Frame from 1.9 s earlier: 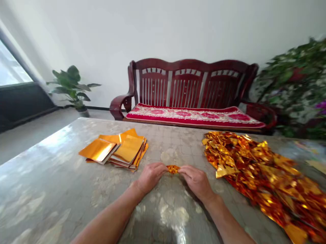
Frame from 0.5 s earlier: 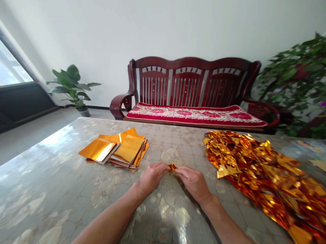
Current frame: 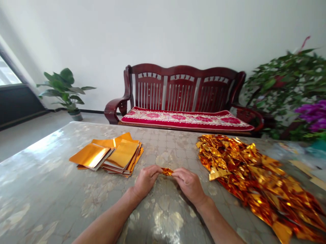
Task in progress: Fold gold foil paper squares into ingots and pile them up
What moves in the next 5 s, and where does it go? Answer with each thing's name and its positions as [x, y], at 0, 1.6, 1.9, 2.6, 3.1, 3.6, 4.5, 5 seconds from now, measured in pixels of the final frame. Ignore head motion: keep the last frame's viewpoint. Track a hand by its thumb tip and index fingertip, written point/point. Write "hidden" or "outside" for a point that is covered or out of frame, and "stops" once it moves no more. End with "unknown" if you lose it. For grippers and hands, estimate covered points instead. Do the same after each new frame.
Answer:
gold foil square with white back: [123, 153] [123, 153] [123, 153] [129, 148] [127, 150] [162, 169] [171, 164] [166, 166]
left hand: [160, 171]/[164, 172] [160, 171]/[166, 170] [143, 155]/[147, 150] [130, 158]/[126, 150] [126, 155]/[126, 157] [157, 176]/[156, 176] [161, 173]/[169, 174] [161, 178]/[163, 181]
right hand: [175, 175]/[171, 176] [237, 153]/[234, 149] [192, 163]/[188, 160] [184, 169]/[179, 168] [185, 170]/[179, 169] [182, 169]/[180, 162] [183, 175]/[174, 172] [173, 179]/[169, 179]

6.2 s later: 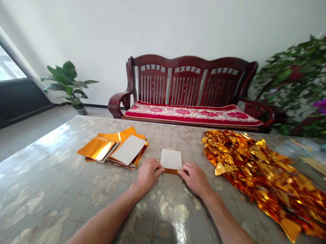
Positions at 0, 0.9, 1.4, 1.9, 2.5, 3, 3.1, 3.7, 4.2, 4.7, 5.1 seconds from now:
left hand: [164, 168]/[161, 172] [163, 168]/[158, 170] [164, 169]/[157, 170] [168, 175]/[168, 175] [161, 179]/[164, 177] [163, 181]/[164, 181] [165, 182]/[166, 183] [168, 184]/[168, 185] [173, 181]/[175, 179] [172, 173]/[175, 167] [169, 177]/[171, 166]
right hand: [179, 169]/[183, 175] [180, 169]/[183, 174] [181, 169]/[184, 174] [177, 171]/[175, 171] [183, 174]/[178, 176] [187, 169]/[184, 170] [184, 169]/[183, 170] [185, 169]/[187, 172] [186, 166]/[187, 161] [180, 174]/[174, 167] [179, 170]/[178, 173]

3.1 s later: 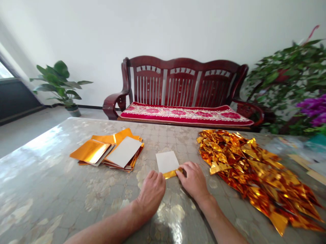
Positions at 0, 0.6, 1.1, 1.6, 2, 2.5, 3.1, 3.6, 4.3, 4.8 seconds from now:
left hand: [161, 183]/[162, 184] [164, 185]/[164, 186] [169, 182]/[171, 180] [168, 173]/[171, 168] [165, 178]/[167, 167] [163, 173]/[163, 176] [161, 170]/[160, 174] [161, 171]/[161, 175] [160, 170]/[157, 174] [162, 170]/[156, 173]
right hand: [179, 169]/[179, 170] [181, 169]/[183, 172] [182, 166]/[182, 161] [176, 174]/[170, 168] [175, 171]/[174, 173] stops

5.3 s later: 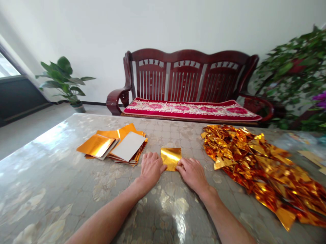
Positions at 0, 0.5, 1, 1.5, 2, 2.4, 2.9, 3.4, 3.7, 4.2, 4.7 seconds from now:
gold foil square with white back: [171, 159] [171, 158] [171, 159] [169, 158] [173, 171] [171, 167] [173, 160] stops
left hand: [166, 164]/[160, 165] [169, 172]/[170, 172] [165, 176]/[167, 174] [165, 178]/[169, 175] [170, 170]/[176, 160] [165, 162]/[168, 165] [167, 168]/[171, 166] [168, 168]/[166, 172] [166, 167]/[163, 169] [166, 166]/[160, 167] [166, 166]/[162, 163]
right hand: [178, 166]/[180, 168] [178, 166]/[180, 164] [182, 166]/[183, 159] [182, 163]/[185, 162] [179, 163]/[178, 162] [177, 166]/[176, 162] [179, 166]/[178, 169] [177, 169]/[177, 171] [178, 167]/[179, 169] [178, 167]/[179, 169] [179, 167]/[179, 165]

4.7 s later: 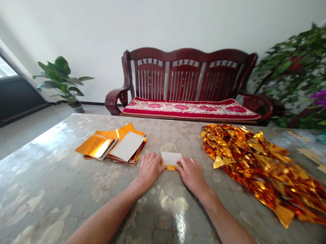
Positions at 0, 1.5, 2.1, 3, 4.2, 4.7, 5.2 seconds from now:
gold foil square with white back: [172, 161] [172, 165] [170, 176] [171, 165] [172, 164] [171, 162] [171, 162]
left hand: [165, 165]/[161, 162] [163, 167]/[164, 165] [164, 163]/[172, 161] [173, 176]/[173, 167] [166, 166]/[167, 167] [165, 161]/[165, 163] [162, 161]/[161, 162]
right hand: [178, 166]/[178, 164] [172, 179]/[168, 184] [180, 169]/[170, 168] [176, 171]/[173, 167] [176, 172]/[176, 166] [178, 159]/[178, 163] [179, 159]/[179, 163]

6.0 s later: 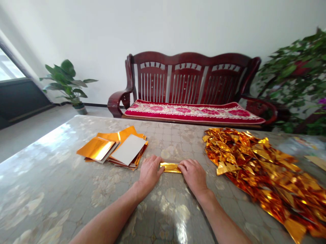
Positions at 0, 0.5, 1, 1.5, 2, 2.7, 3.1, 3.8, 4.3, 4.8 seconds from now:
left hand: [163, 166]/[162, 164] [164, 167]/[164, 165] [163, 167]/[165, 167] [164, 167]/[165, 167] [161, 168]/[165, 167] [164, 169]/[164, 171] [167, 176]/[173, 172] [175, 185]/[177, 180] [171, 179]/[174, 180] [166, 175]/[169, 177]
right hand: [180, 164]/[181, 168] [180, 164]/[180, 168] [180, 164]/[180, 167] [180, 164]/[181, 167] [180, 164]/[181, 167] [181, 163]/[181, 167] [181, 163]/[182, 166] [181, 164]/[184, 154] [180, 169]/[177, 169] [173, 174]/[173, 177]

